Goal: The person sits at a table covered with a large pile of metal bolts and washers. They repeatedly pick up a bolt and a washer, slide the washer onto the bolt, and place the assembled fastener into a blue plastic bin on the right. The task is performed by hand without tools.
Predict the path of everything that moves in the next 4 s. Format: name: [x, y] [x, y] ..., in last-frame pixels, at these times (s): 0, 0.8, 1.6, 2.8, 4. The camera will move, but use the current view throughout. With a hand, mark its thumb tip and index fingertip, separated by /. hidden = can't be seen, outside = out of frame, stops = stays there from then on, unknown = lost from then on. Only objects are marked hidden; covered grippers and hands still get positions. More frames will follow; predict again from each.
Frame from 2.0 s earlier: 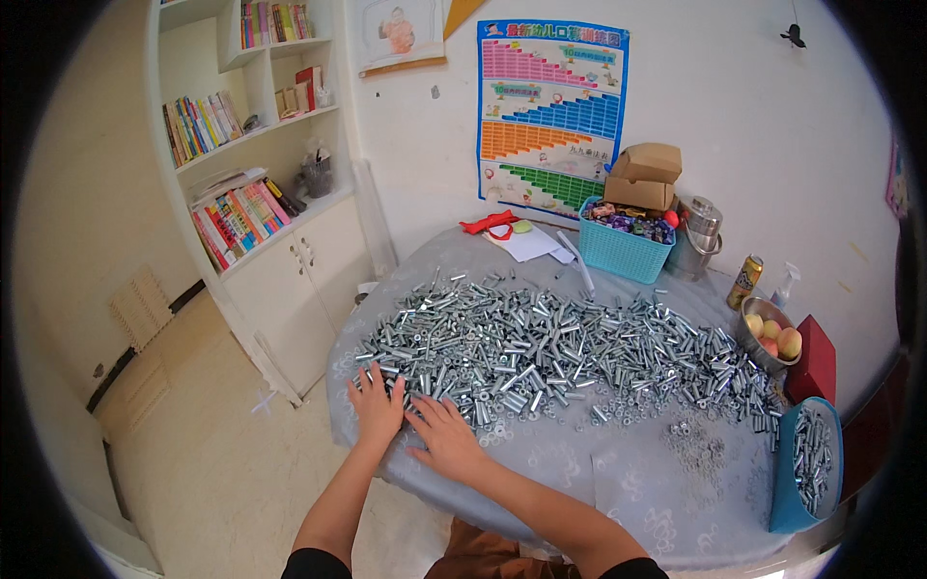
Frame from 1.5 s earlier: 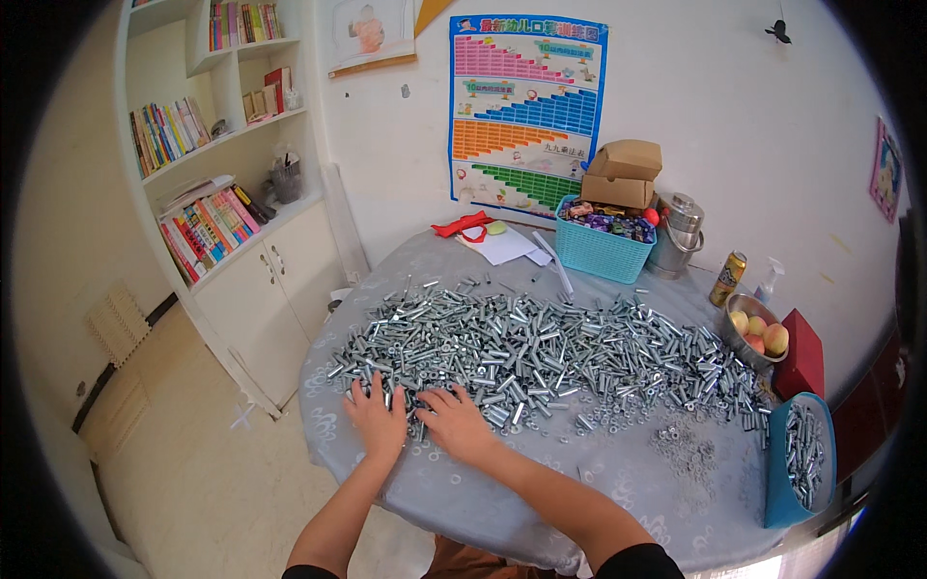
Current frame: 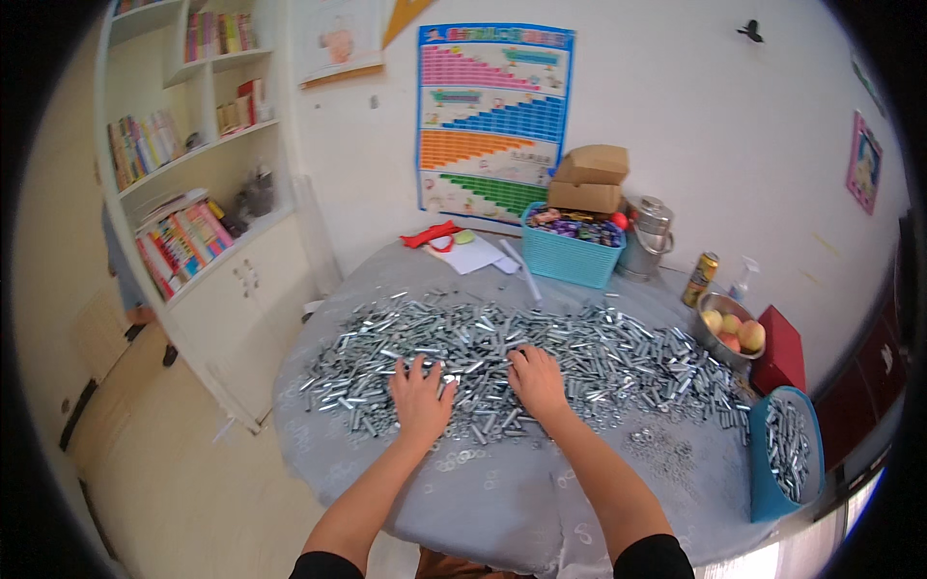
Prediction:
pile of metal bolts and sleeves: [507, 362] [535, 363] [550, 365] stops
silver bolt: hidden hidden hidden [577, 427] [601, 438]
left hand: [453, 385]/[438, 368] [510, 427]/[491, 387] [569, 417]/[568, 414] [577, 410]/[581, 409] [590, 432]/[593, 440]
right hand: [513, 369]/[514, 356] [613, 420]/[616, 405] [663, 429]/[662, 419] [616, 425]/[616, 413] [616, 443]/[621, 427]

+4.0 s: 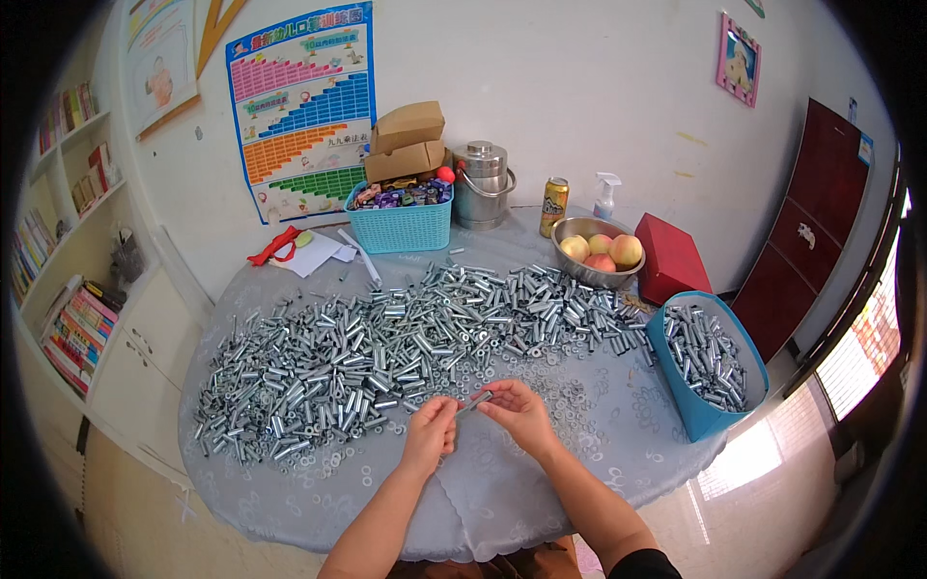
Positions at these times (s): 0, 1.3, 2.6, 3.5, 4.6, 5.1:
small metal washer: hidden hidden [513, 395] [491, 400] hidden hidden
right hand: [483, 407]/[484, 389] [542, 385]/[541, 377] [519, 399]/[521, 392] [498, 400]/[491, 394] [509, 399]/[509, 393] [497, 403]/[494, 394]

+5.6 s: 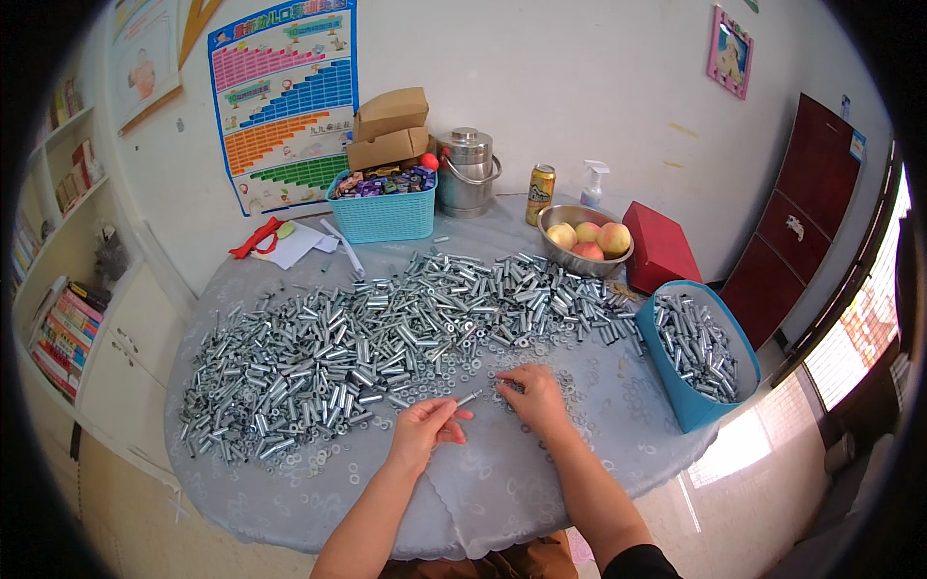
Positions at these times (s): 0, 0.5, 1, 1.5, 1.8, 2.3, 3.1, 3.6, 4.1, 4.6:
silver bolt: [466, 400] [465, 399] [465, 401] [463, 399] [461, 396] [468, 404] [707, 360] hidden hidden hidden
small metal nut: [497, 381] [494, 383] [480, 394] [476, 394] [473, 391] [475, 401] hidden hidden hidden hidden
left hand: [449, 404]/[458, 402] [448, 403]/[457, 402] [449, 405]/[457, 404] [445, 402]/[454, 404] [443, 401]/[452, 402] [455, 406]/[461, 400] [434, 393]/[441, 387] [412, 387]/[419, 384] [403, 384]/[411, 381] [404, 384]/[411, 380]
right hand: [505, 385]/[505, 375] [495, 391]/[497, 383] [486, 398]/[483, 387] [492, 385]/[482, 394] [489, 387]/[480, 394] [483, 400]/[476, 393] [705, 357]/[705, 349] [503, 355]/[497, 345] [453, 361]/[453, 349] [441, 356]/[447, 348]

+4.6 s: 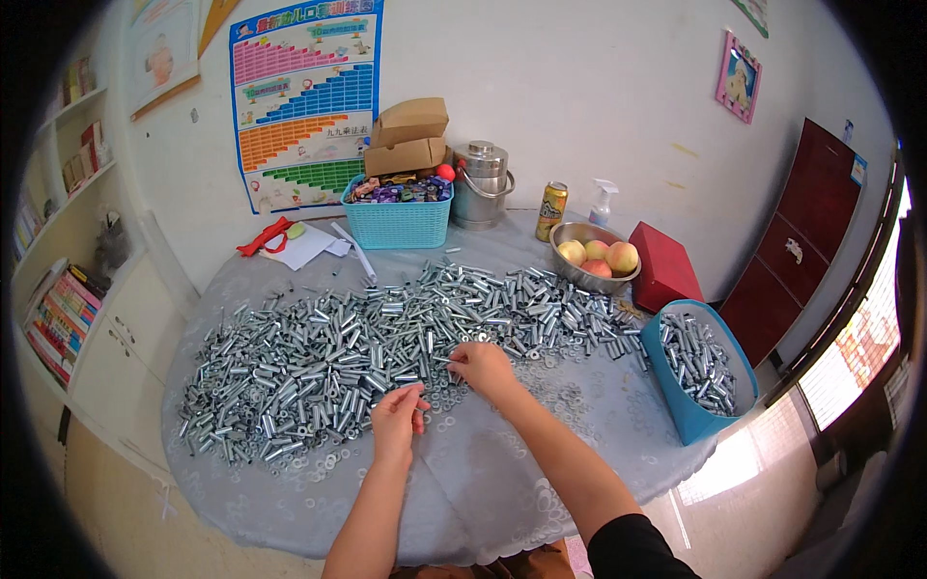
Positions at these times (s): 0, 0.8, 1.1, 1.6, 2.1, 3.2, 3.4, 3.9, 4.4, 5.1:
silver bolt: [446, 360] [464, 387] [458, 396] [489, 388] [487, 403] [456, 415] [453, 412] [457, 412] [458, 405] [458, 401]
small metal washer: hidden hidden hidden hidden hidden hidden hidden [497, 410] [477, 405] [470, 398]
left hand: [416, 392]/[423, 387] [426, 395]/[432, 392] [458, 407]/[457, 398] [469, 420]/[471, 406] [481, 431]/[479, 417] [449, 405]/[449, 393] [444, 402]/[443, 392] [446, 404]/[443, 395] stops
right hand: [452, 365]/[457, 358] [460, 392]/[463, 384] [471, 402]/[469, 400] [502, 386]/[495, 379] [494, 394]/[488, 372] [510, 409]/[510, 399] [503, 410]/[501, 399] [497, 410]/[499, 402] [480, 406]/[486, 400] [477, 404]/[477, 398]

